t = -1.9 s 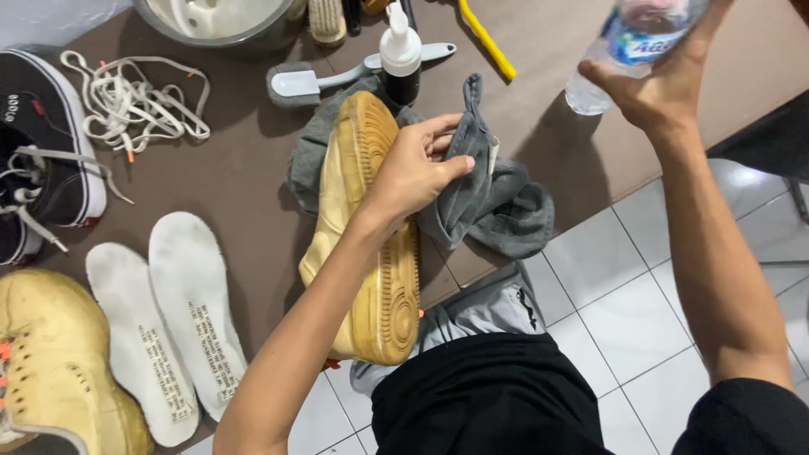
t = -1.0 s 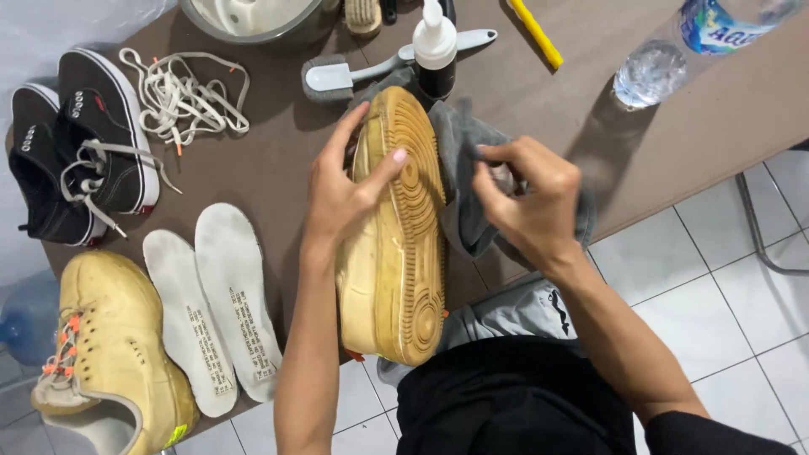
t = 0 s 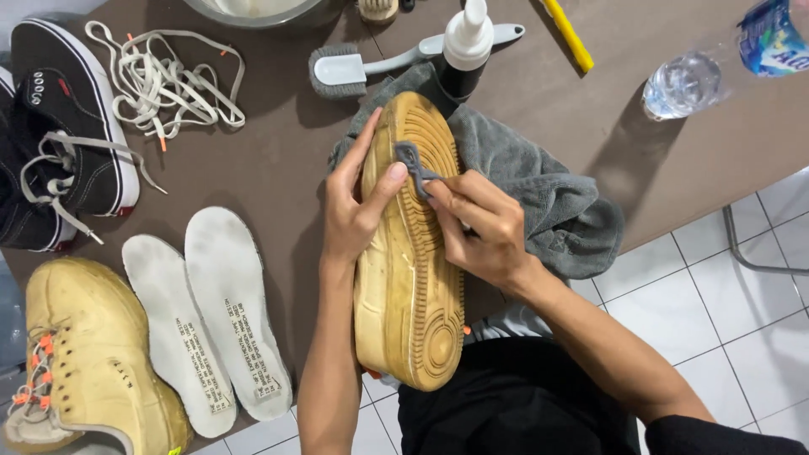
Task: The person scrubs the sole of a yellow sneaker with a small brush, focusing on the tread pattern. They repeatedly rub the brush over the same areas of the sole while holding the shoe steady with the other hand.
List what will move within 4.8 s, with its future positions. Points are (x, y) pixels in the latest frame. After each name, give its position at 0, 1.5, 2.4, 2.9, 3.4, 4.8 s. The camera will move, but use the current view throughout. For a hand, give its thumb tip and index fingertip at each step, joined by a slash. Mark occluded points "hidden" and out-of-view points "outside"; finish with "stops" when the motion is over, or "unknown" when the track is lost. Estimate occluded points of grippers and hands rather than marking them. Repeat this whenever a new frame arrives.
gray towel: (525, 187) (532, 192) (534, 200) (513, 219) (518, 217) (527, 198)
left hand: (400, 169)/(377, 105) (392, 171)/(372, 119) (389, 174)/(369, 118) (393, 174)/(370, 119) (391, 171)/(372, 120) (385, 168)/(365, 120)
right hand: (433, 192)/(420, 191) (430, 205)/(417, 193) (432, 157)/(436, 144) (420, 188)/(416, 175) (414, 187)/(413, 172) (409, 181)/(414, 166)

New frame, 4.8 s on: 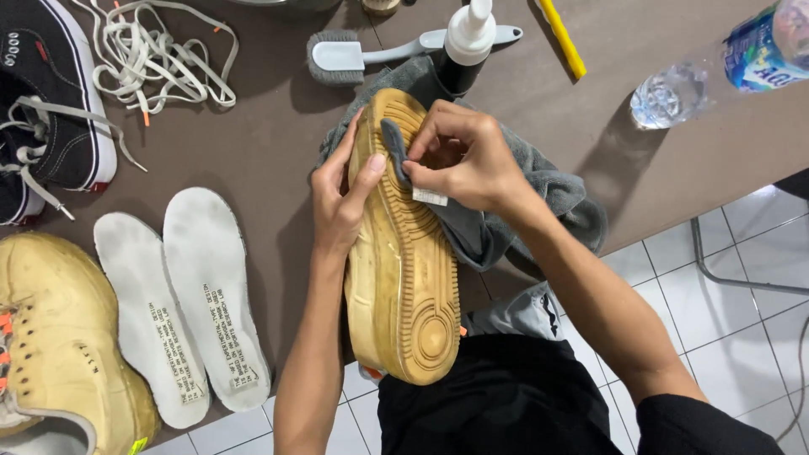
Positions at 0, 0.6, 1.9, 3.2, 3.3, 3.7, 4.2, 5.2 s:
right hand: (403, 170)/(408, 155) (445, 149)/(453, 143) (420, 179)/(407, 175) (419, 183)/(408, 182) (421, 179)/(416, 182) (419, 173)/(403, 174) (433, 172)/(425, 169) (426, 177)/(414, 171)

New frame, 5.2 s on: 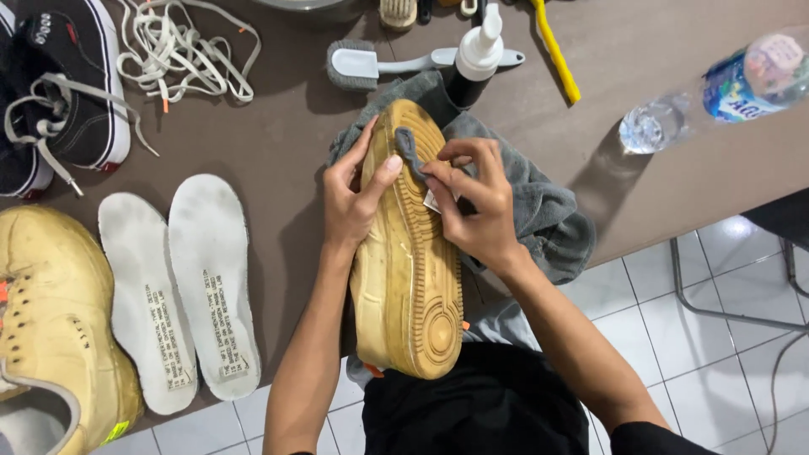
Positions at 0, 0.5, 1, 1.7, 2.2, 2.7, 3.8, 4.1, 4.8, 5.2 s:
right hand: (432, 175)/(422, 168) (427, 173)/(421, 166) (428, 175)/(420, 170) (443, 176)/(432, 178) (436, 157)/(423, 160) (443, 159)/(434, 156) (424, 176)/(419, 163) (424, 177)/(418, 174) (451, 150)/(447, 143) (417, 184)/(417, 185)

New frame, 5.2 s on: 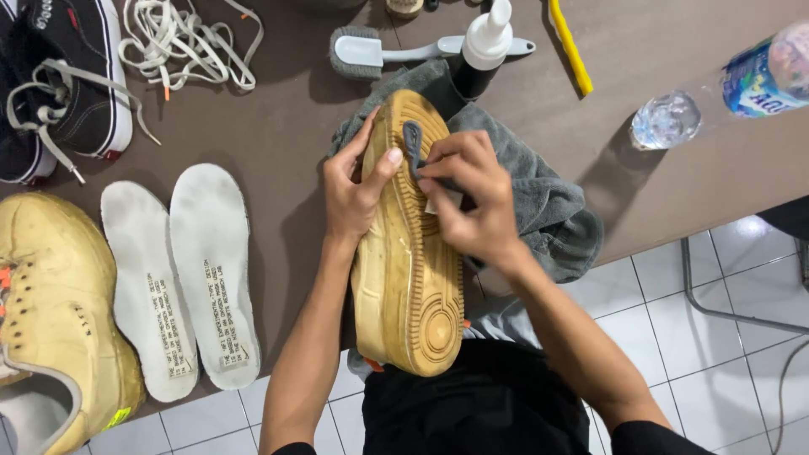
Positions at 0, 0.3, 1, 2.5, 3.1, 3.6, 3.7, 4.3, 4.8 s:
gray towel: (525, 190) (521, 186) (522, 185) (525, 190) (527, 189) (533, 189) (527, 188) (536, 191) (506, 193)
right hand: (421, 176)/(421, 177) (426, 165)/(424, 164) (427, 171)/(422, 166) (429, 170)/(423, 171) (425, 161)/(425, 155) (431, 165)/(425, 157) (424, 170)/(419, 158) (444, 189)/(431, 179) (456, 302)/(450, 305)

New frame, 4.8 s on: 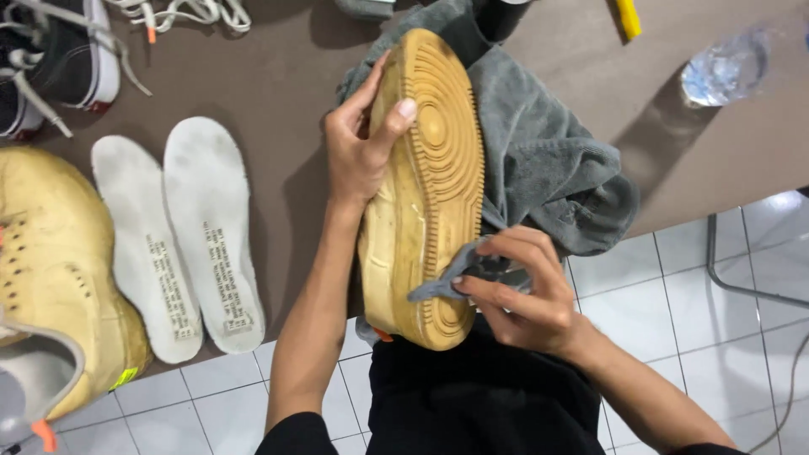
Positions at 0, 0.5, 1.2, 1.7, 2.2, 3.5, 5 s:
gray towel: (531, 158) (578, 158) (545, 143) (561, 155) (565, 156) (556, 149) (553, 149)
right hand: (468, 279)/(461, 282) (464, 109)/(466, 105) (439, 150)/(426, 149) (470, 125)/(461, 126) (462, 136)/(453, 129) (437, 115)/(432, 100) (442, 143)/(427, 146)

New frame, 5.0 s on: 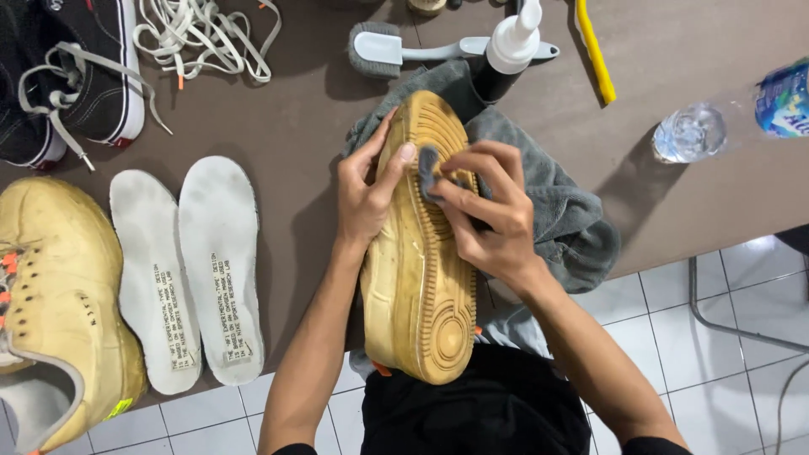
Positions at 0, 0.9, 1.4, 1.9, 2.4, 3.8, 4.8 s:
gray towel: (541, 196) (545, 196) (549, 196) (543, 194) (544, 191) (559, 182) (540, 171)
left hand: (410, 147)/(396, 106) (411, 145)/(395, 107) (412, 149)/(398, 107) (414, 147)/(398, 105) (416, 143)/(398, 105) (399, 170)/(405, 116) (420, 163)/(410, 109)
right hand: (443, 188)/(430, 190) (455, 191)/(434, 194) (471, 191)/(458, 190) (445, 176)/(437, 174) (445, 175)/(437, 173) (438, 175)/(432, 172) (505, 207)/(505, 203)

